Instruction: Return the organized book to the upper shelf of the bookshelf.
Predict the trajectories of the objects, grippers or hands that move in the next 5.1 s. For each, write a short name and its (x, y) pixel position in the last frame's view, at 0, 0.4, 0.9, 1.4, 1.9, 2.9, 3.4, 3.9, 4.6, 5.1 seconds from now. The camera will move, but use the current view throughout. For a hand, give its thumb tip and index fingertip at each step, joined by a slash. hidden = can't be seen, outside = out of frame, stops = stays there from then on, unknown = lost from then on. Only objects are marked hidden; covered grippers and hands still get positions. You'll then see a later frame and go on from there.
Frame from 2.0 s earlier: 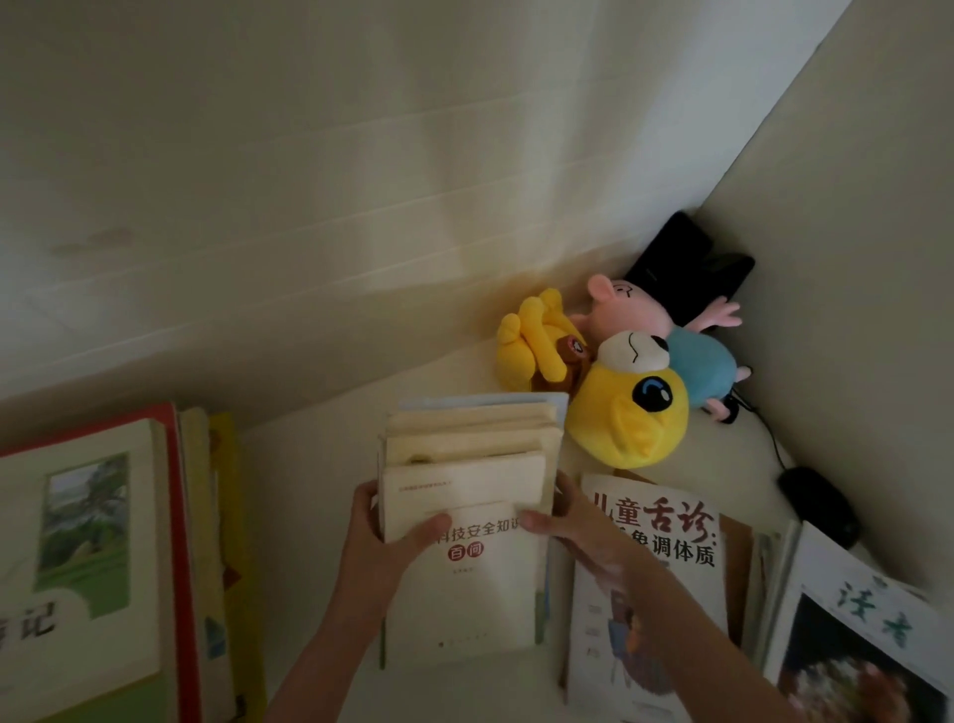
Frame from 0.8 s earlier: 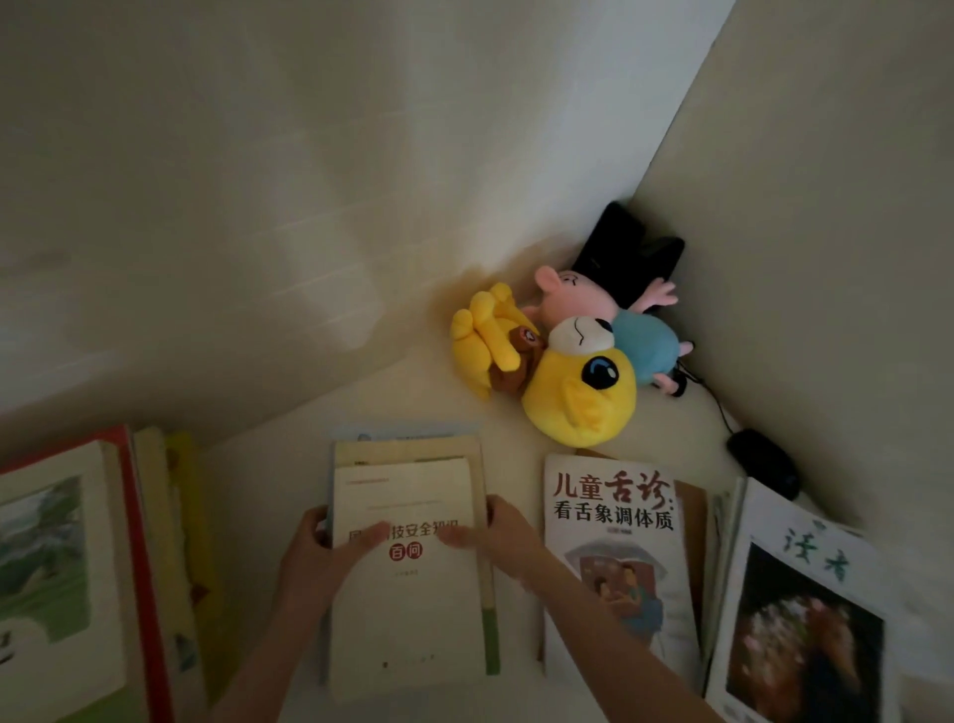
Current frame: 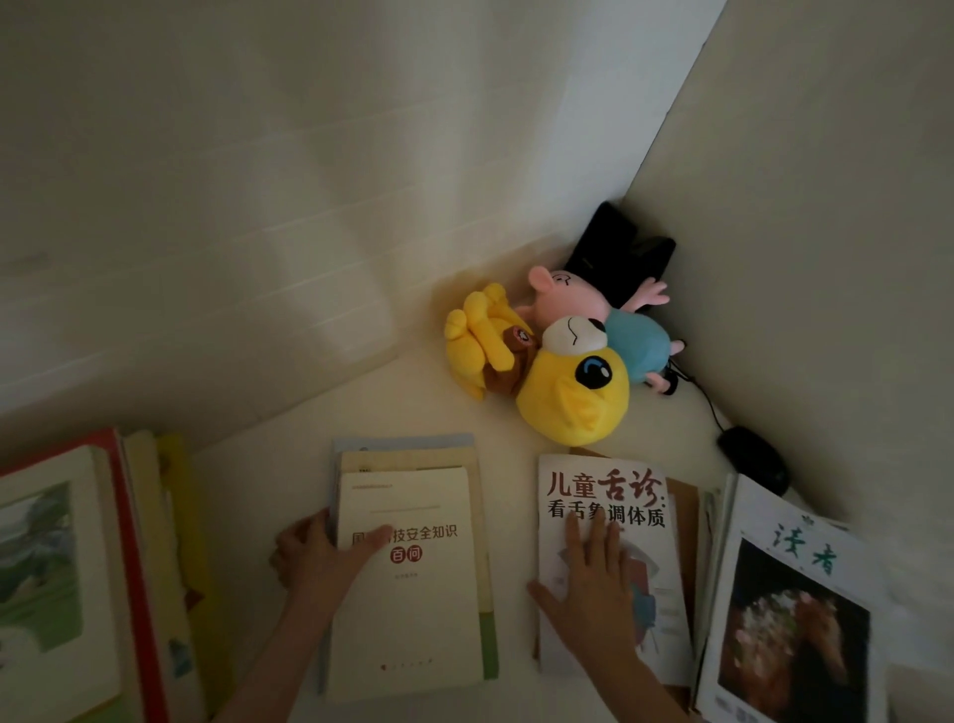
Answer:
stack of small books with cream top cover: (407, 574) (422, 468) stops
white children's tongue diagnosis book: (614, 566) (614, 565) (497, 577) (471, 571) (263, 526) (254, 517) (246, 520) (396, 592) (395, 586) (330, 654)
white book with red deer: hidden hidden (644, 572) (637, 568) (432, 540) (391, 582) (395, 584) hidden hidden hidden
brown magazine: (684, 537) (684, 537) (684, 537) (684, 537) (684, 537) (684, 537) (684, 537) (619, 581) (584, 585) (413, 591)
left hand: (397, 530)/(336, 511) (407, 525)/(407, 497) (480, 536)/(484, 517) (434, 530)/(435, 505) (253, 477)/(245, 457) (234, 471)/(226, 458) (222, 472)/(214, 462) (362, 550)/(362, 533) (343, 538)/(353, 542) (327, 522)/(369, 538)
right hand: (518, 604)/(570, 527) (533, 561)/(587, 482) (565, 549)/(571, 506) (577, 561)/(628, 505) (419, 554)/(408, 484) (392, 593)/(413, 547) (418, 570)/(465, 514) (525, 547)/(567, 518) (544, 573)/(540, 526) (345, 659)/(335, 593)

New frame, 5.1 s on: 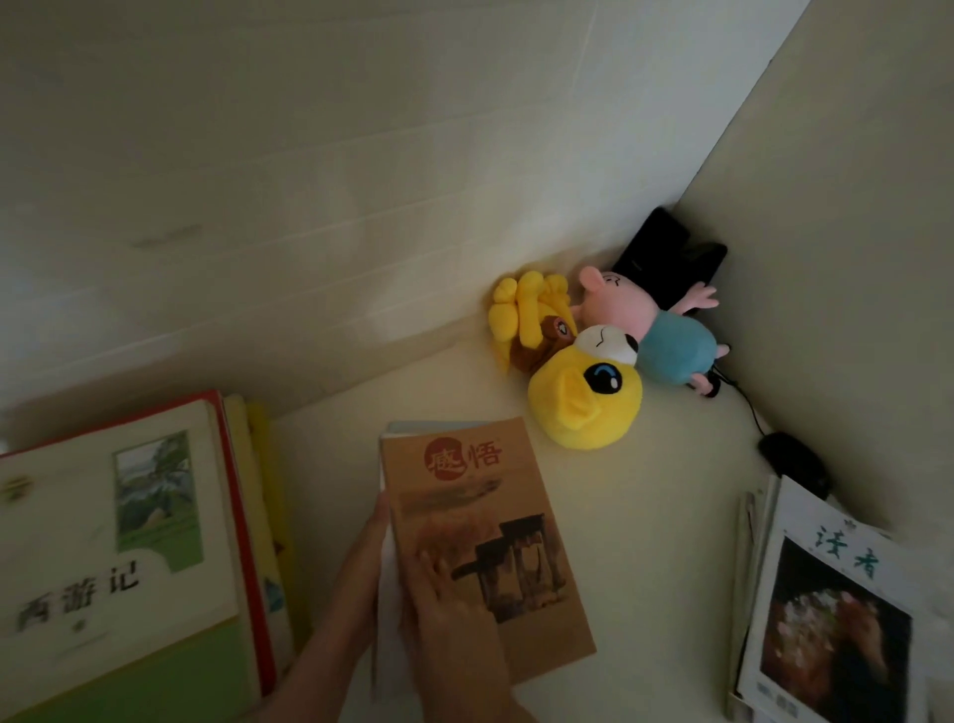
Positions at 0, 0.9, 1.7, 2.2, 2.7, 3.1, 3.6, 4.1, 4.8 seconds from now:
brown magazine: (484, 552) (450, 569) stops
stack of books with green and cream Journey to the West on top: (104, 581) (104, 581) (104, 581) (163, 574) (203, 564) (227, 557) (223, 558) (217, 568) (502, 487)
left hand: (398, 488)/(433, 507) (402, 537)/(406, 497) (195, 506)/(207, 453) (19, 586)/outside (67, 571)/outside (70, 568)/(23, 552) (52, 561)/(48, 564) (65, 579)/(16, 562) (403, 541)/(346, 435)
right hand: (417, 611)/(404, 554) (507, 549)/(533, 538) (309, 517)/(340, 464) (127, 578)/(231, 487) (199, 567)/(243, 512) (224, 572)/(284, 494) (218, 573)/(290, 494) (222, 580)/(280, 502) (488, 569)/(524, 482)

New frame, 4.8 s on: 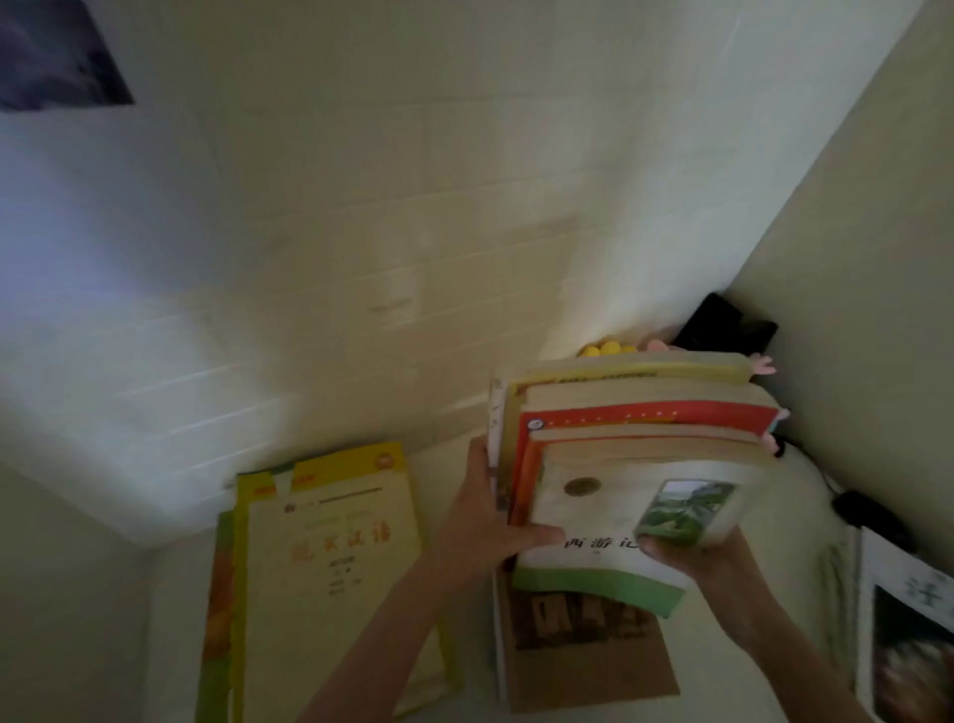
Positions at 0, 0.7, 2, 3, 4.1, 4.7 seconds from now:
stack of books with green and cream Journey to the West on top: (626, 499) (632, 512) (768, 612) (740, 600) (733, 583) (726, 560)
yellow plush head with big eye: (670, 441) (670, 441) (670, 441) (687, 416) (702, 431) (702, 431)
left hand: (560, 530)/(514, 445) (589, 561)/(536, 489) (753, 564)/(678, 529) (728, 435)/(703, 464) (698, 526)/(684, 490) (386, 523)/(376, 494)
right hand: (632, 554)/(643, 497) (638, 579)/(642, 517) (821, 601)/(774, 581) (784, 597)/(756, 582) (737, 538)/(772, 496) (465, 545)/(462, 512)

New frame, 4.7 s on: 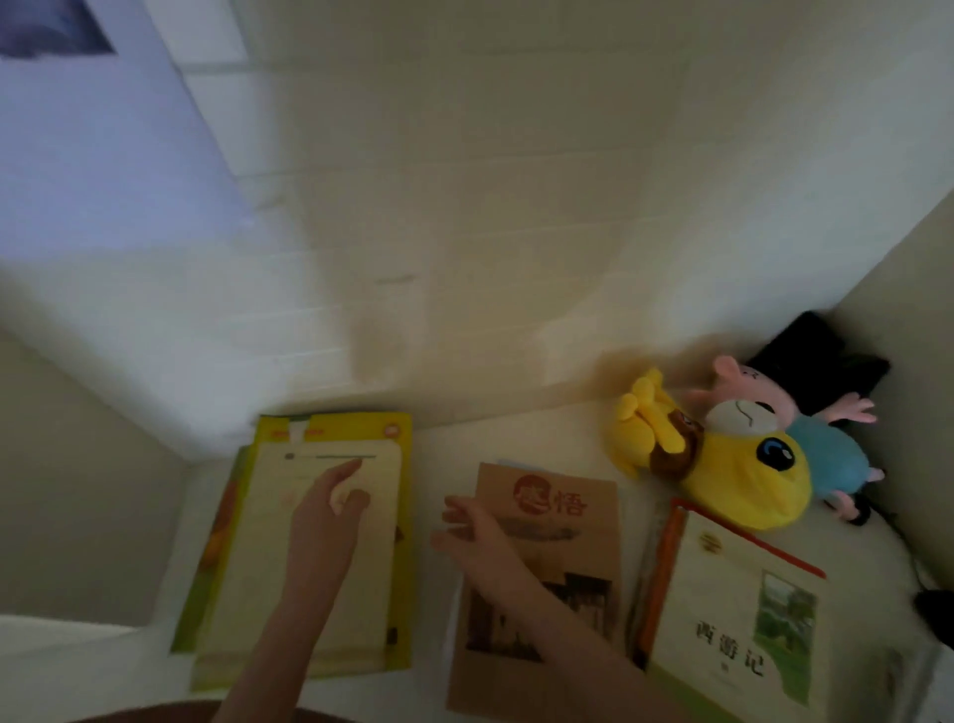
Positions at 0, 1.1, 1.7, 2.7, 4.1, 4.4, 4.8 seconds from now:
pale yellow Modern Chinese textbooks: (306, 559) (324, 558) (385, 561) (506, 568) hidden hidden hidden
bright yellow English exam workbook: (400, 537) (323, 429) (262, 555) (290, 518) hidden hidden hidden
left hand: (357, 494)/(356, 463) (282, 500)/(253, 512) (229, 505)/(239, 508) (201, 512)/(210, 502) unknown
right hand: (432, 534)/(442, 500) (342, 560)/(388, 536) (396, 568)/(431, 519) (343, 518)/(381, 463) unknown

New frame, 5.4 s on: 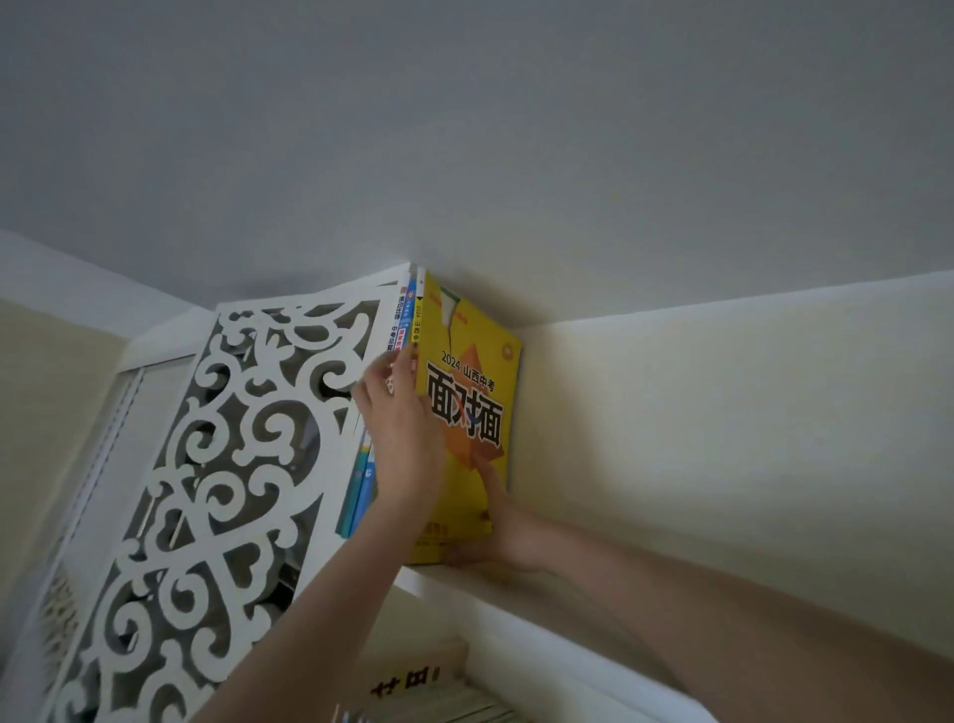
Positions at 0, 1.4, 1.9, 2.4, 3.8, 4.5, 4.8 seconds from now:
bright yellow English exam workbook: (462, 417) (448, 420) (460, 421) (684, 549) hidden hidden hidden
left hand: (418, 396)/(408, 345) (407, 478)/(352, 413) (503, 465)/(494, 404) outside unknown
right hand: (442, 557)/(477, 448) (421, 528)/(442, 451) (495, 511)/(534, 430) outside unknown

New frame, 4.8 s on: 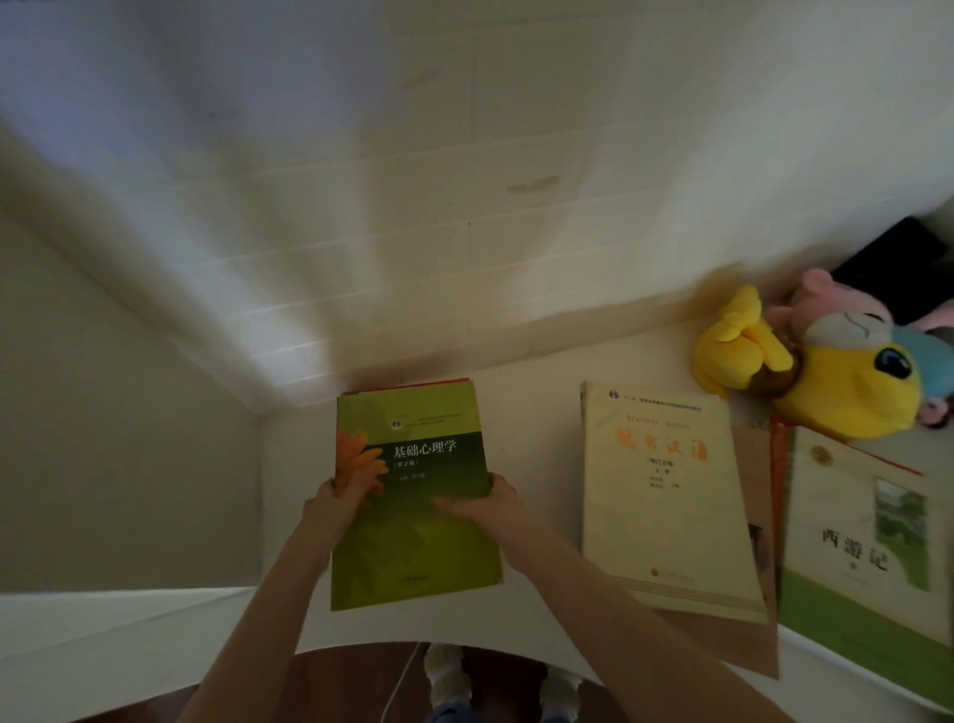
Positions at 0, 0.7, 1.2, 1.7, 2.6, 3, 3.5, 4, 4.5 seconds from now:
pale yellow Modern Chinese textbooks: (668, 499) (659, 497) (657, 506) (651, 499) (412, 492) stops
left hand: (378, 461)/(360, 479) (625, 475)/(588, 472) (627, 485)/(588, 477) (622, 486)/(574, 439) (360, 424)/(358, 451) (342, 437)/(379, 450) (348, 415)/(361, 422) (369, 398)/(388, 432) (360, 410)/(372, 433)
right hand: (417, 507)/(466, 480) (678, 469)/(736, 470) (667, 477)/(708, 461) (669, 476)/(701, 447) (448, 464)/(484, 439) (446, 433)/(472, 440) (450, 414)/(464, 405) (422, 442)/(437, 445) (428, 456)/(434, 448)

